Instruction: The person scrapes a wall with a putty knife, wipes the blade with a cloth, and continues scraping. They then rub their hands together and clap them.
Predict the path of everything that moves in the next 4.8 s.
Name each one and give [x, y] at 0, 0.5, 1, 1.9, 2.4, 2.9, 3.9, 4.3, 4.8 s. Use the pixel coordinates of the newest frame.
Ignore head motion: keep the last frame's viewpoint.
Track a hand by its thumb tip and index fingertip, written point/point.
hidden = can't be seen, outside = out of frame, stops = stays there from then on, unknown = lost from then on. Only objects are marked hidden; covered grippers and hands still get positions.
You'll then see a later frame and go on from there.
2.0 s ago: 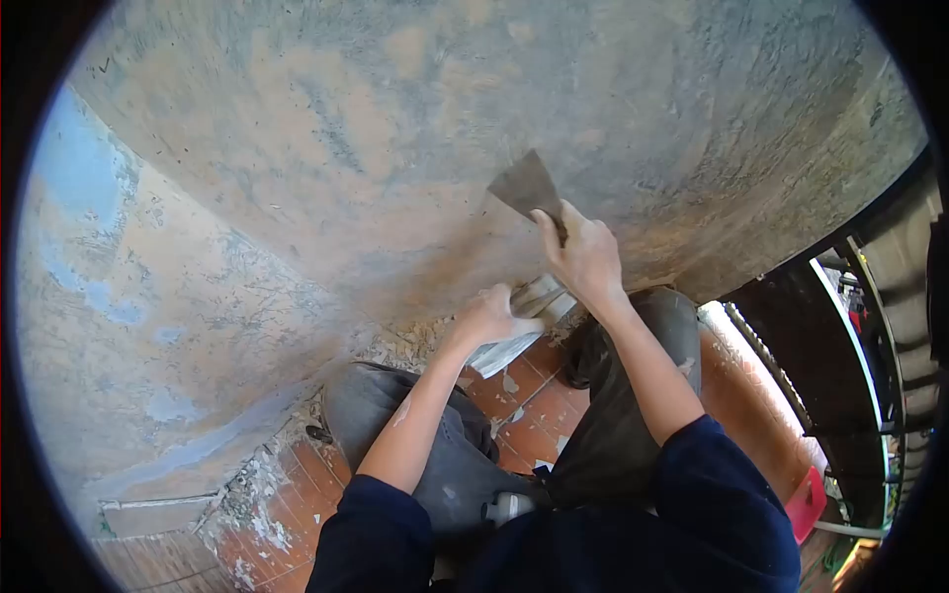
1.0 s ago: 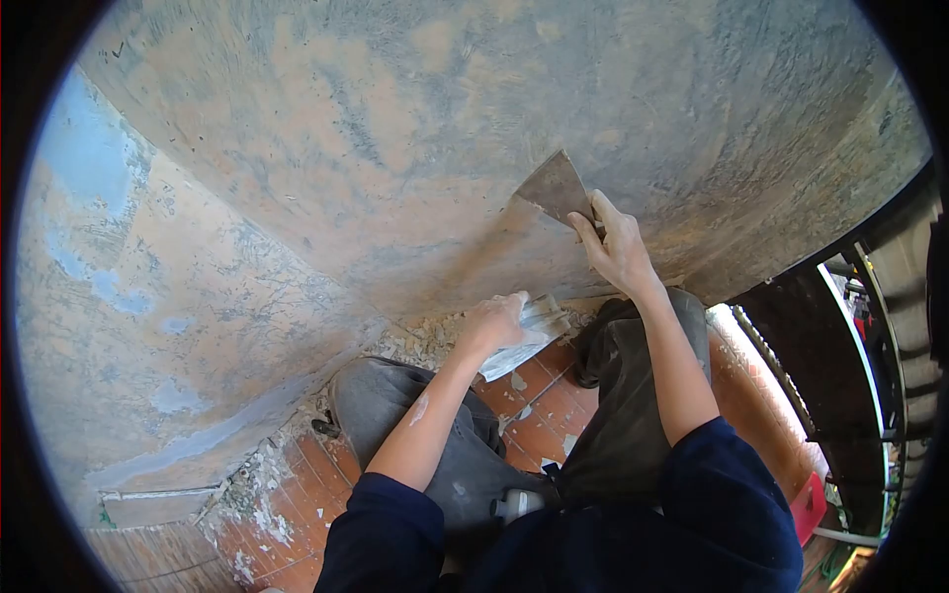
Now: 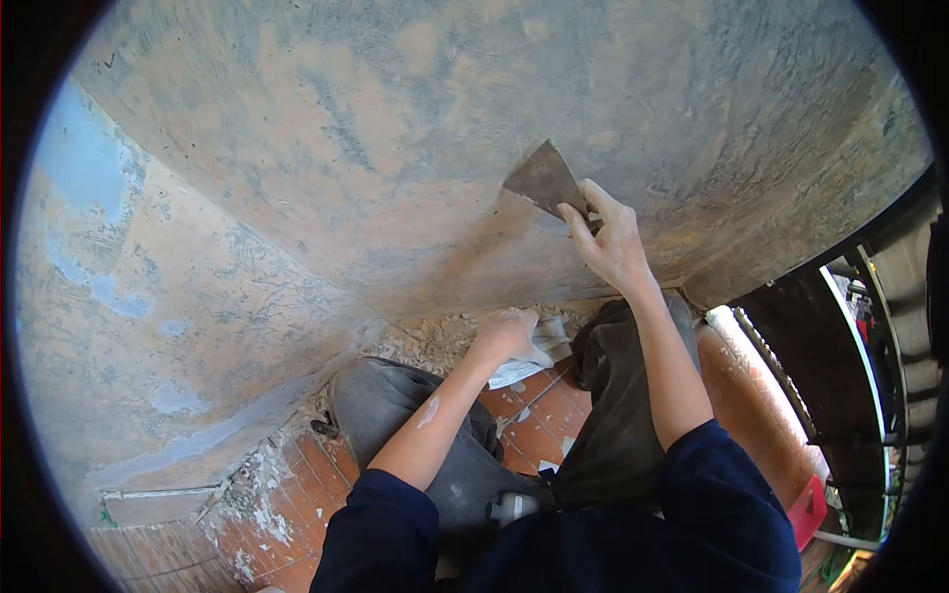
putty knife with wooden handle: [553, 187] [562, 188] [547, 189] [536, 188] [535, 192] [536, 194] [503, 224] [516, 224] [498, 221]
wide plaster-covered scraper blade: [531, 351] [523, 357] [538, 363] [533, 365] [516, 364] [526, 367] [521, 372] [522, 379] [516, 370]
left hand: [547, 367]/[525, 324] [540, 371]/[521, 329] [552, 378]/[533, 339] [546, 385]/[527, 342] [529, 383]/[516, 336] [545, 385]/[533, 339] [531, 398]/[520, 346] stops
right hand: [567, 208]/[575, 193] [566, 212]/[572, 196] [560, 213]/[568, 201] [555, 210]/[564, 201] [546, 212]/[558, 206] [542, 218]/[555, 204] [523, 234]/[534, 235] [533, 233]/[544, 236] [519, 230]/[529, 235]

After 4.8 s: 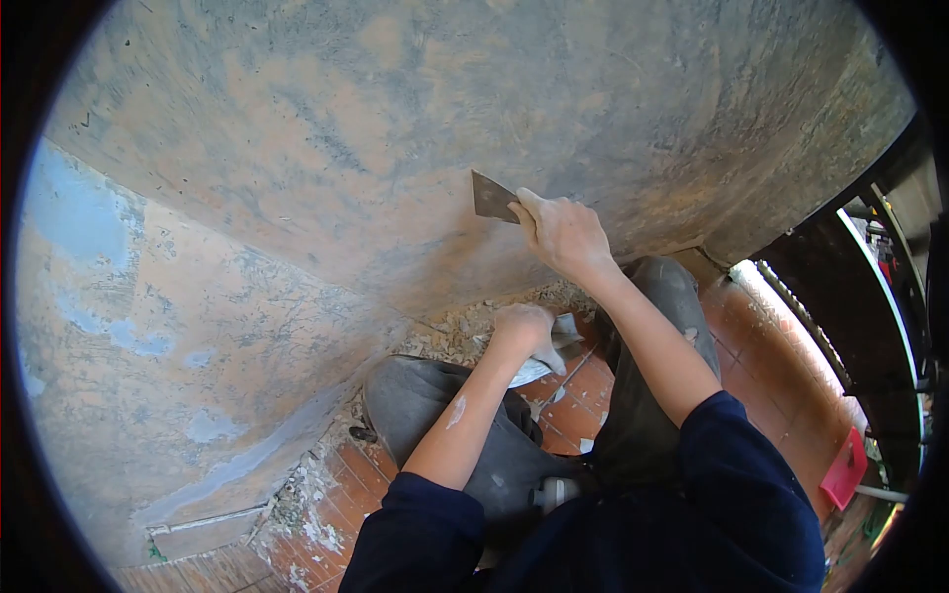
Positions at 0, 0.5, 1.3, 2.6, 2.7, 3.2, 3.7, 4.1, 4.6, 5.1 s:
left hand: [559, 381]/[537, 329] [557, 382]/[541, 326] [550, 376]/[542, 323] [565, 374]/[553, 321] [564, 381]/[553, 329] [573, 380]/[562, 324] [560, 378]/[552, 323] [555, 381]/[539, 331] [554, 372]/[542, 318] [553, 377]/[542, 328]

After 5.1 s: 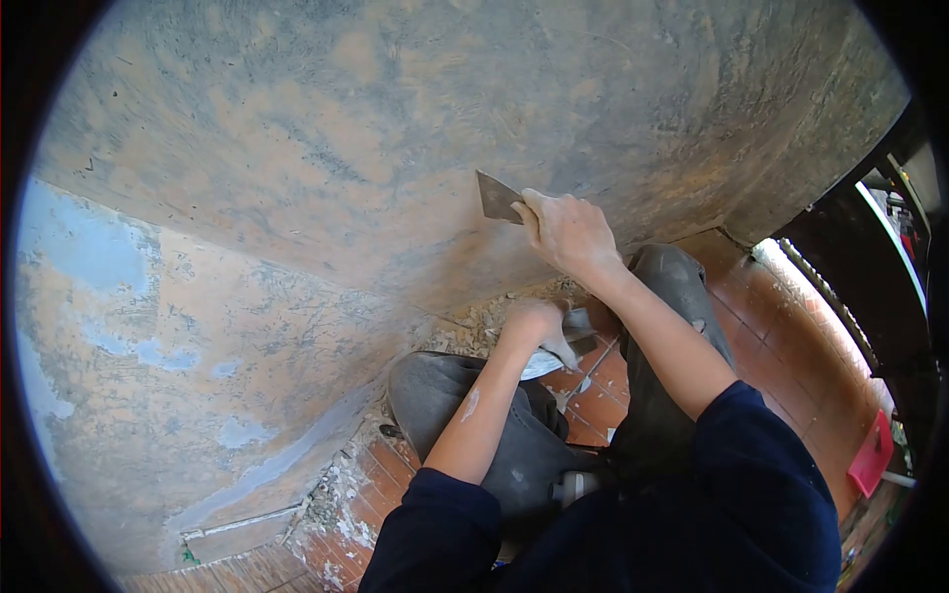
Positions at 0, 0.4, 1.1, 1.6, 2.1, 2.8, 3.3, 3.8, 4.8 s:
putty knife with wooden handle: [506, 202] [491, 202] [486, 203] [481, 201] [500, 207] [509, 211] [494, 205] [514, 202] [495, 201]

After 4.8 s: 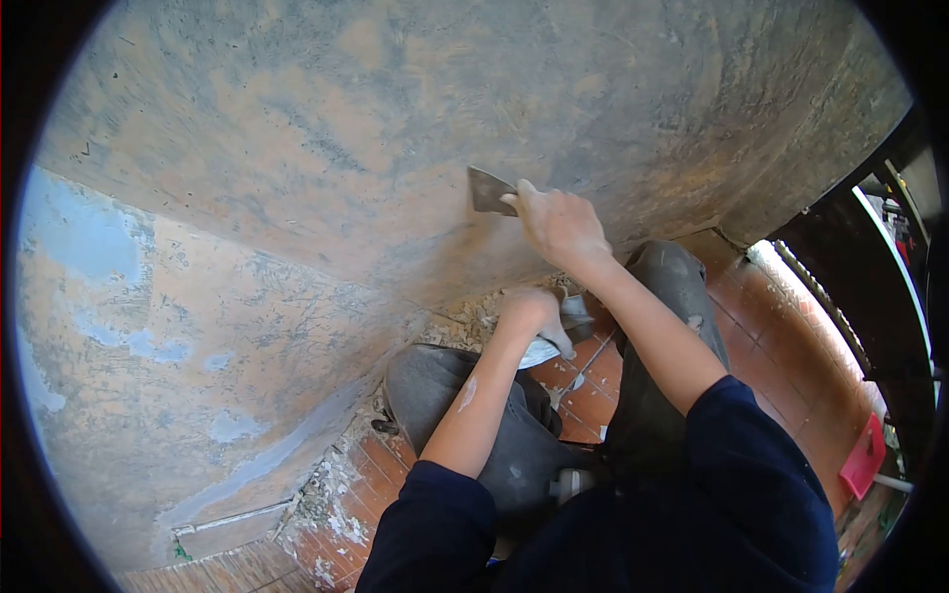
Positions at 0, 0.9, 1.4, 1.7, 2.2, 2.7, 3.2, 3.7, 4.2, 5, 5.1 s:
putty knife with wooden handle: [495, 194] [503, 197] [486, 200] [477, 198] [487, 195] [474, 194] [450, 200] [572, 244] [562, 222] [573, 230] [573, 229]
wide plaster-covered scraper blade: [555, 332] [545, 332] [556, 340] hidden hidden hidden hidden hidden [501, 299] [404, 470] [427, 469]
right hand: [512, 199]/[534, 203] [513, 201]/[534, 205] [506, 205]/[525, 211] [497, 206]/[516, 209] [501, 201]/[521, 205] [495, 201]/[515, 207] [468, 206]/[490, 211] [580, 261]/[589, 237] [579, 238]/[575, 211] [583, 249]/[585, 243] [582, 249]/[588, 244]

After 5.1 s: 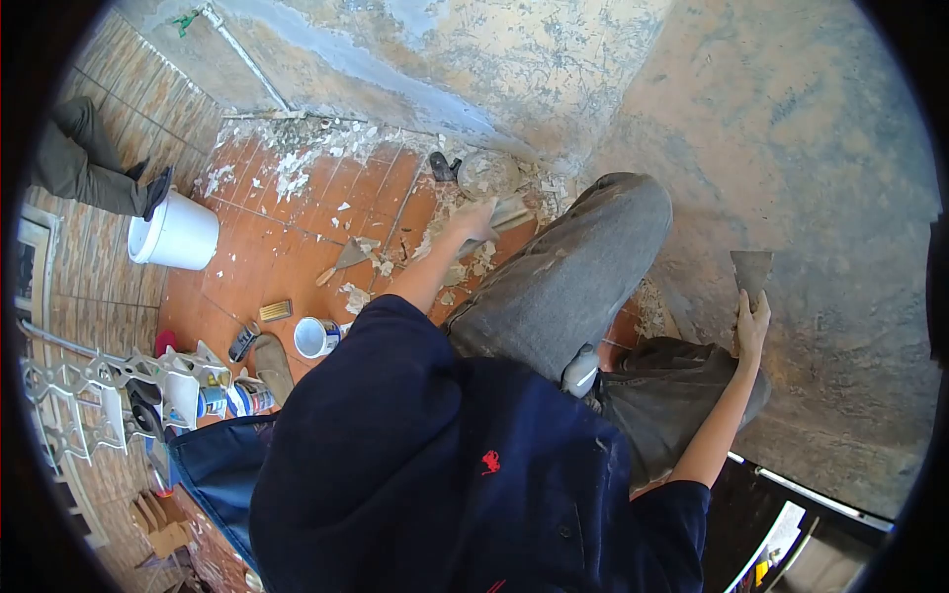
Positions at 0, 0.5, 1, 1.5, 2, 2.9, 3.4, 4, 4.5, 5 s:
putty knife with wooden handle: [753, 280] [752, 280] [820, 244] [804, 246] [807, 257] [805, 258] [802, 257] [802, 256] [805, 253] [800, 239]
wide plaster-covered scraper blade: [497, 222] [498, 246] hidden hidden hidden hidden hidden hidden hidden hidden
left hand: [495, 243]/[495, 196] [556, 171]/[556, 147] [820, 268]/[819, 207] [812, 277]/[814, 224] [810, 274]/[820, 236] [802, 281]/[816, 241] unknown
right hand: [744, 292]/[744, 295] [739, 297]/[753, 283] [823, 273]/[822, 252] [803, 281]/[792, 264] [801, 283]/[793, 266] [799, 280]/[795, 262] [797, 277]/[797, 262] [796, 272]/[796, 261] [801, 275]/[798, 264] [796, 262]/[794, 252]

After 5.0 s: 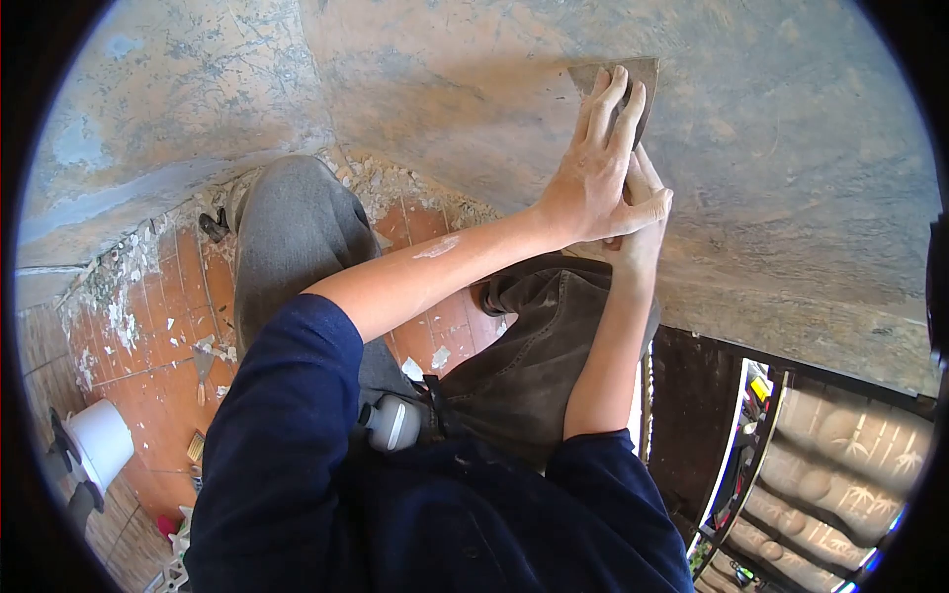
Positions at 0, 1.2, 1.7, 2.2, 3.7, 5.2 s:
putty knife with wooden handle: [629, 116] [620, 109] [618, 103] stops
left hand: [663, 203]/[637, 91] [658, 193]/[630, 83] [659, 197]/[624, 80] [661, 196]/[629, 79] [661, 187]/[623, 71] [667, 191]/[627, 70]
right hand: [631, 154]/[626, 132] [619, 155]/[615, 130] [631, 151]/[620, 129] [635, 151]/[625, 129] [622, 151]/[613, 133] [633, 155]/[612, 147]

